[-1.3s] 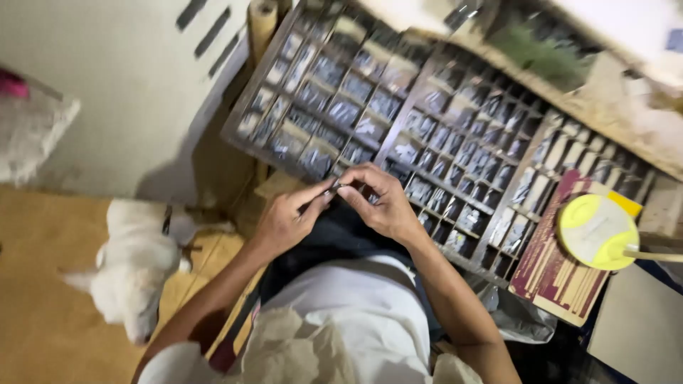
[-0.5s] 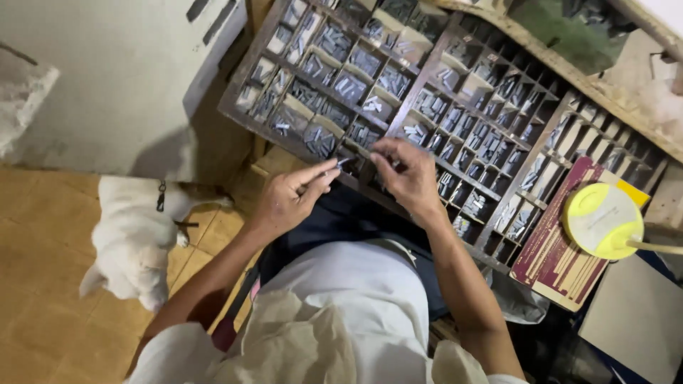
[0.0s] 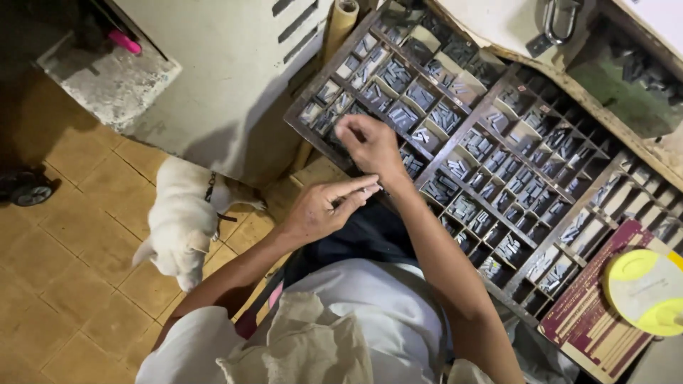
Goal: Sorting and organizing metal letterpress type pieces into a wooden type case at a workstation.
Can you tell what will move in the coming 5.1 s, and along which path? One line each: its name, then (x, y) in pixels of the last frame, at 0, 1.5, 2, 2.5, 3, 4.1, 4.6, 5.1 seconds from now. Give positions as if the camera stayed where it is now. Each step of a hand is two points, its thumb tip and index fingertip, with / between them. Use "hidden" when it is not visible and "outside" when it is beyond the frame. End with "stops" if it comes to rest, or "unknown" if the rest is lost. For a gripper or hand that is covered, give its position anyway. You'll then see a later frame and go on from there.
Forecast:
small bunch of metal type: hidden hidden hidden hidden outside (422, 196) (405, 195) (382, 198)
left hand: (365, 191)/(380, 168) (356, 138)/(348, 98) (342, 147)/(335, 117) (343, 144)/(340, 109) (343, 147)/(338, 107) (415, 194)/(429, 183) (401, 200)/(408, 192) (383, 202)/(389, 195)
right hand: (333, 130)/(332, 123) (499, 248)/(496, 242) (511, 226)/(520, 214) (535, 198)/(535, 189) outside/(634, 3) (421, 200)/(428, 187) (434, 206)/(436, 201) (500, 192)/(503, 190)

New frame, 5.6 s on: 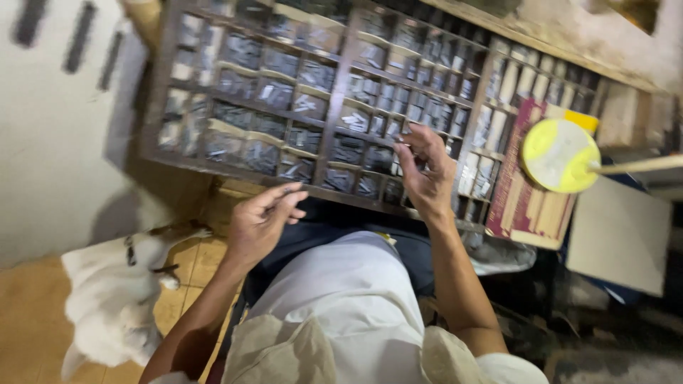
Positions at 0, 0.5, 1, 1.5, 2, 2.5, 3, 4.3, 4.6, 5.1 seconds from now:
yellow gooseneck desk lamp: (561, 156) (561, 156) (561, 156) (561, 156) (561, 156) (561, 156) (561, 156) (571, 160) (562, 161) (540, 207)
small bunch of metal type: (297, 191) (275, 183) (310, 181) (333, 190) (320, 186) (313, 176) hidden hidden hidden hidden
left hand: (294, 198)/(298, 184) (270, 191)/(274, 176) (306, 189)/(312, 175) (327, 192)/(333, 176) (318, 195)/(326, 174) (309, 184)/(318, 163) (310, 208)/(314, 183) (201, 81)/(190, 51) (290, 159)/(293, 145) (431, 233)/(443, 223)
right hand: (399, 144)/(410, 127) (344, 175)/(346, 168) (447, 140)/(448, 130) (332, 201)/(332, 183) (348, 81)/(344, 81) (327, 164)/(325, 158) (385, 169)/(381, 164) (613, 179)/(608, 173) (604, 180)/(625, 172) (584, 226)/(570, 222)

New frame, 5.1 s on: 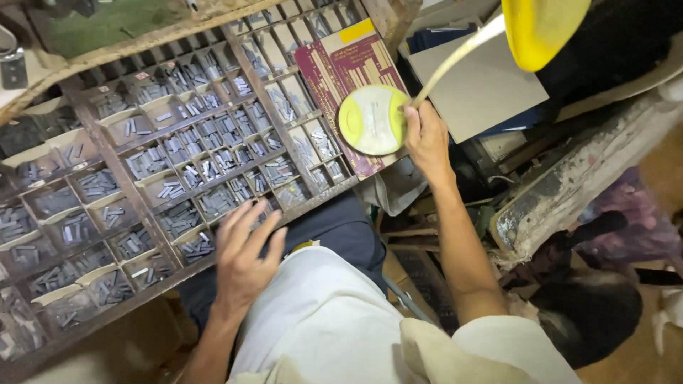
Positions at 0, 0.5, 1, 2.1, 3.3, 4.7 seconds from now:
dark wooden type case: (155, 165) (155, 165) (147, 168) (132, 121) (160, 109) (160, 109)
yellow gooseneck desk lamp: (375, 121) (379, 127) (379, 127) (379, 127) (379, 127) (328, 45)
left hand: (283, 228)/(279, 214) (175, 299)/(181, 297) (88, 300)/(83, 278) (57, 217)/(46, 231) (291, 111)/(277, 79) (335, 71)/(327, 18)
right hand: (409, 110)/(403, 113) (443, 124)/(454, 114) (417, 132)/(398, 111) (386, 64)/(369, 52) (383, 65)/(395, 67) (368, 51)/(363, 44)

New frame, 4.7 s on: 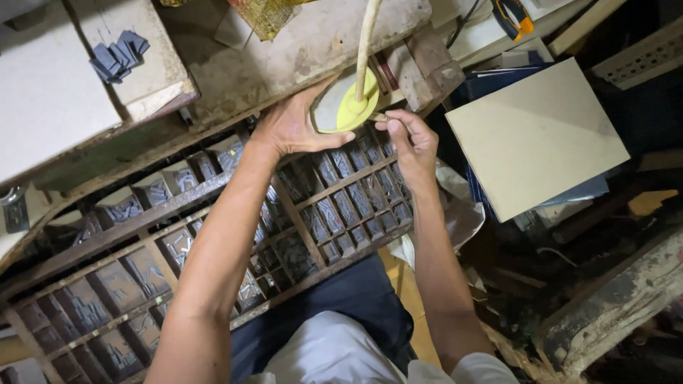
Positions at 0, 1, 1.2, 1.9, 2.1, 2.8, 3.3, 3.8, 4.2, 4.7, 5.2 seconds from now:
light brown wooden type case: (203, 251) (203, 251) (203, 251) (203, 251) (203, 251) (207, 230) (223, 244) (188, 263) stops
yellow gooseneck desk lamp: (345, 103) (353, 104) (346, 111) (327, 108) (328, 81) stops
flat white board: (48, 96) (48, 96) (48, 96) (48, 96) (48, 96) (48, 96) (48, 96) (48, 96) outside outside outside
left hand: (349, 144)/(343, 77) (377, 124)/(356, 78) (383, 124)/(357, 84) (355, 189)/(333, 201) (351, 195)/(329, 207) (71, 353)/(70, 354) (81, 376)/(89, 377) (47, 343)/(5, 329) outside outside outside
right hand: (389, 119)/(384, 111) (442, 12)/outside (392, 45)/outside (448, 131)/(492, 80) (429, 168)/(449, 126) (425, 155)/(431, 162) (435, 182)/(442, 181) (319, 189)/(315, 172) outside/(8, 39) outside (4, 97)/outside

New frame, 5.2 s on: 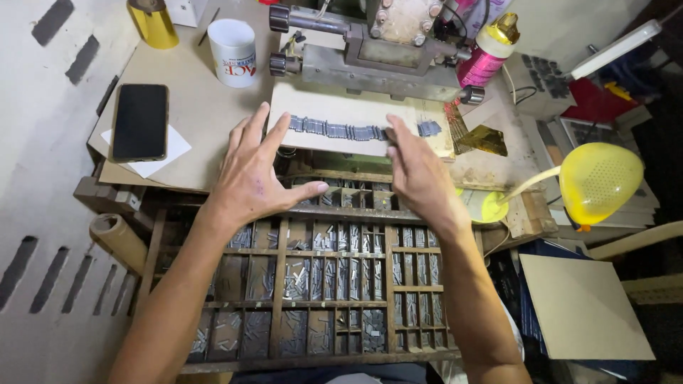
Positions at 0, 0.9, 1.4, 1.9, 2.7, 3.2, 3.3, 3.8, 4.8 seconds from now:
row of metal type: (338, 130) (335, 135) (352, 133) (362, 131) (332, 132) (332, 131) (340, 131) (316, 127) (332, 131)
flat gray metal spacer: hidden (376, 133) (410, 113) (433, 126) hidden hidden hidden hidden hidden
flat gray metal spacer: hidden hidden hidden hidden (371, 136) (372, 120) (402, 117) (428, 129) hidden
left hand: (330, 193)/(287, 118) (337, 148)/(332, 117) (349, 141)/(348, 129) (349, 124)/(354, 113) (315, 135)/(321, 113) (332, 139)/(329, 118) (331, 138)/(327, 120) (404, 134)/(403, 117) (278, 138)/(281, 136)
right hand: (390, 148)/(386, 117) (379, 140)/(371, 112) (413, 117)/(413, 91) (439, 126)/(438, 107) (370, 141)/(362, 126) (374, 124)/(375, 96) (403, 123)/(405, 98) (428, 136)/(429, 115) (376, 125)/(370, 110)

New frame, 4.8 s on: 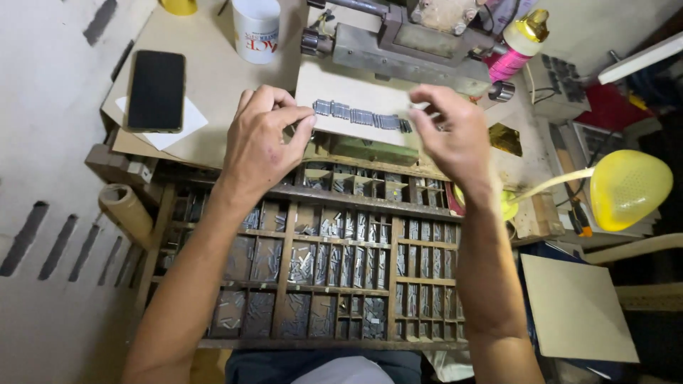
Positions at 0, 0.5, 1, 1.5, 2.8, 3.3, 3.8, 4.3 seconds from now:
small bunch of metal type: hidden hidden hidden (391, 124) hidden (348, 287) (357, 341) (356, 350)
left hand: (305, 118)/(308, 116) (307, 120)/(308, 113) (307, 121)/(309, 114) (307, 121)/(310, 116) (301, 260)/(297, 236) (326, 300)/(340, 280) (346, 351)/(359, 339) (354, 353)/(362, 338)
right hand: (408, 113)/(403, 97) (408, 132)/(406, 116) (409, 127)/(405, 105) (393, 134)/(386, 103) (406, 155)/(421, 150) (346, 292)/(364, 291) (354, 354)/(360, 336) (357, 357)/(362, 345)

